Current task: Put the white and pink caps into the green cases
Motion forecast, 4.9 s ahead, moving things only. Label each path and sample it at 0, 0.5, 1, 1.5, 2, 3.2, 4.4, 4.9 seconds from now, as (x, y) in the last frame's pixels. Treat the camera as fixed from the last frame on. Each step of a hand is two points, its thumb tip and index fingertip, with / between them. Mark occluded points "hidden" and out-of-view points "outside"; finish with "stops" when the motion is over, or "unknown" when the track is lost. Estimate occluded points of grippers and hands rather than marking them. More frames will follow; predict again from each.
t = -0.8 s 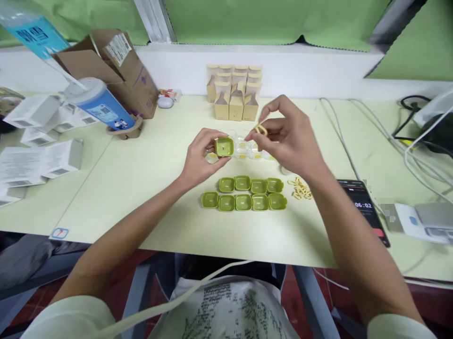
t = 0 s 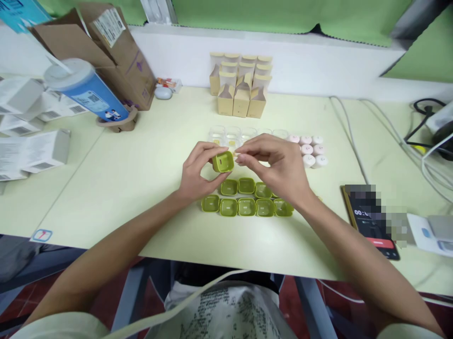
green case: (223, 162) (225, 167) (226, 168) (225, 168) (227, 169) (230, 164) (233, 164) (228, 165)
yellow loop: (236, 154) hidden hidden hidden hidden (233, 165) hidden hidden
left hand: (230, 168)/(230, 150) (231, 173)/(228, 156) (225, 172)/(231, 157) (228, 170)/(233, 158) (234, 174)/(236, 160) (238, 176)/(232, 149) (235, 167)/(229, 168) (226, 153)/(220, 160)
right hand: (237, 156)/(235, 155) (227, 166)/(225, 169) (232, 166)/(224, 173) (233, 164)/(225, 170) (233, 167)/(226, 175) (227, 168)/(231, 157) (224, 164)/(233, 156) (229, 166)/(230, 156)

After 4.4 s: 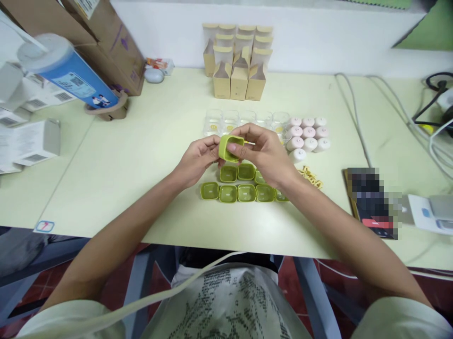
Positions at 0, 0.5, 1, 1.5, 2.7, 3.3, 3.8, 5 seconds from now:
green case: (230, 148) (226, 149) (228, 150) (237, 144) (213, 152) (212, 148) stops
green case: (228, 173) (228, 173) (228, 173) (228, 173) (228, 173) (228, 173) (228, 173) (216, 172)
yellow loop: hidden hidden hidden hidden hidden hidden (309, 170) (269, 165)
left hand: (233, 150)/(227, 154) (223, 136)/(217, 145) (219, 137)/(217, 143) (229, 146)/(222, 141) (213, 158)/(206, 142) (210, 155)/(206, 139) (212, 162)/(216, 157) (210, 167)/(226, 165)
right hand: (221, 147)/(230, 140) (226, 150)/(227, 140) (227, 147)/(226, 144) (237, 141)/(228, 135) (316, 153)/(303, 161) (325, 161)/(320, 160) (302, 165)/(315, 165) (269, 161)/(265, 159)

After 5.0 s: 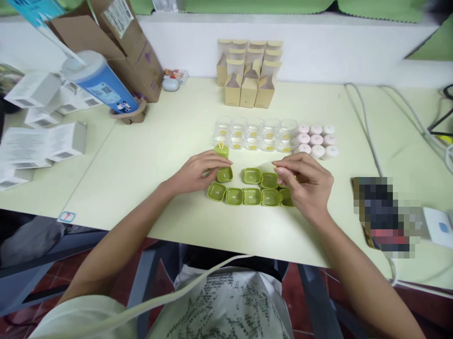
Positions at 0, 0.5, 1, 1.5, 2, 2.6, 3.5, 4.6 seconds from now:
green case: (224, 174) (226, 174) (232, 169) (243, 189) (242, 190) (270, 170) (264, 172) (264, 178)
yellow loop: (276, 169) (274, 168) (256, 176) hidden hidden (271, 172) (264, 171) (252, 170)
left hand: (219, 169)/(234, 169) (219, 177)/(228, 180) (232, 185)/(231, 173) (238, 200)/(245, 172) (243, 194)/(246, 173) (266, 181)/(271, 155) (255, 171)/(259, 169) (258, 170)/(249, 171)
right hand: (277, 166)/(273, 164) (272, 170)/(271, 165) (262, 181)/(255, 182) (250, 197)/(245, 200) (251, 200)/(239, 201) (273, 173)/(261, 162) (264, 174)/(264, 164) (263, 176)/(263, 167)

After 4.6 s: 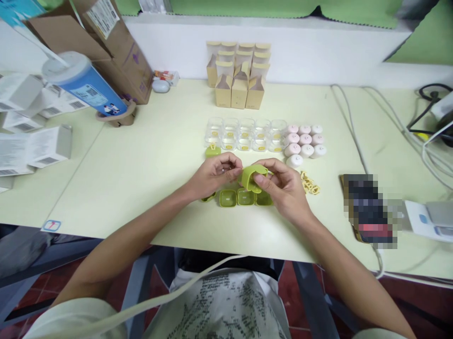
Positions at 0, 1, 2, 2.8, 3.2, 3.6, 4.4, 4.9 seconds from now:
green case: (253, 178) (249, 179) (232, 156) (226, 153) stops
green case: (207, 198) (207, 198) (207, 198) (207, 198) (207, 198) (201, 190) (222, 181) (228, 176)
yellow loop: (242, 170) hidden hidden hidden (228, 147) stops
yellow loop: hidden hidden hidden hidden hidden (302, 181) (228, 177) hidden
left hand: (248, 171)/(239, 172) (250, 165)/(239, 171) (210, 157)/(211, 153) (212, 158)/(213, 153) (212, 178)/(208, 173) (200, 201)/(207, 186) (230, 194)/(230, 169) (231, 194)/(231, 165)
right hand: (253, 176)/(253, 167) (250, 182)/(249, 169) (241, 156)/(238, 159) (233, 156)/(228, 155) (290, 165)/(318, 175) (302, 173)/(306, 171) (237, 185)/(229, 185) (234, 179)/(227, 180)

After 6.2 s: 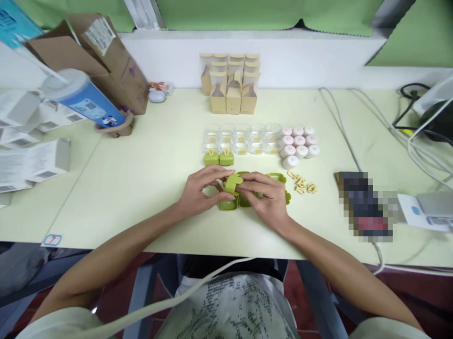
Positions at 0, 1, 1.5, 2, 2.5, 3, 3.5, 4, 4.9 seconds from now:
green case: (233, 184) (233, 197) (230, 196) (255, 154) (242, 161) stops
green case: (227, 204) (227, 204) (227, 204) (227, 204) (227, 204) (227, 204) (227, 200) (227, 184) (233, 188)
yellow loop: hidden (228, 186) (226, 184) (253, 147) (242, 154) stops
yellow loop: hidden hidden hidden hidden hidden hidden (290, 176) (236, 181) hidden
left hand: (236, 199)/(237, 171) (230, 186)/(231, 186) (228, 180)/(227, 184) (212, 162)/(206, 150) (210, 164)/(205, 149) (211, 162)/(203, 147) (228, 209)/(232, 192) (229, 196)/(231, 174) (235, 201)/(240, 178)
right hand: (240, 185)/(231, 190) (229, 204)/(238, 188) (229, 203)/(233, 187) (260, 158)/(253, 153) (250, 163)/(248, 162) (269, 154)/(265, 160) (289, 176)/(301, 179) (235, 185)/(234, 180) (234, 186)/(229, 194)

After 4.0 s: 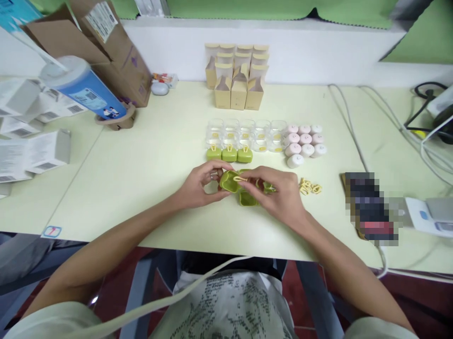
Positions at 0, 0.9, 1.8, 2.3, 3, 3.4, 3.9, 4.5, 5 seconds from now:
green case: (229, 182) (235, 187) (235, 186) (235, 194) (264, 156) (259, 157) stops
green case: (245, 178) (245, 178) (245, 178) (245, 178) (245, 178) (245, 178) (245, 178) (239, 175) (230, 180)
yellow loop: (239, 179) hidden hidden (230, 183) (262, 150) stops
yellow loop: hidden hidden hidden hidden hidden hidden hidden (314, 164) (238, 179)
left hand: (230, 194)/(233, 172) (237, 199)/(243, 177) (230, 190)/(246, 172) (233, 181)/(227, 186) (209, 159)/(207, 150) (210, 159)/(208, 151) (215, 164)/(214, 154) (237, 192)/(242, 186) (235, 190)/(236, 168)
right hand: (238, 184)/(237, 179) (237, 185)/(231, 192) (232, 190)/(241, 179) (228, 203)/(234, 188) (273, 160)/(266, 157) (271, 160)/(261, 156) (302, 165)/(306, 169) (308, 165)/(307, 157) (244, 180)/(238, 182)

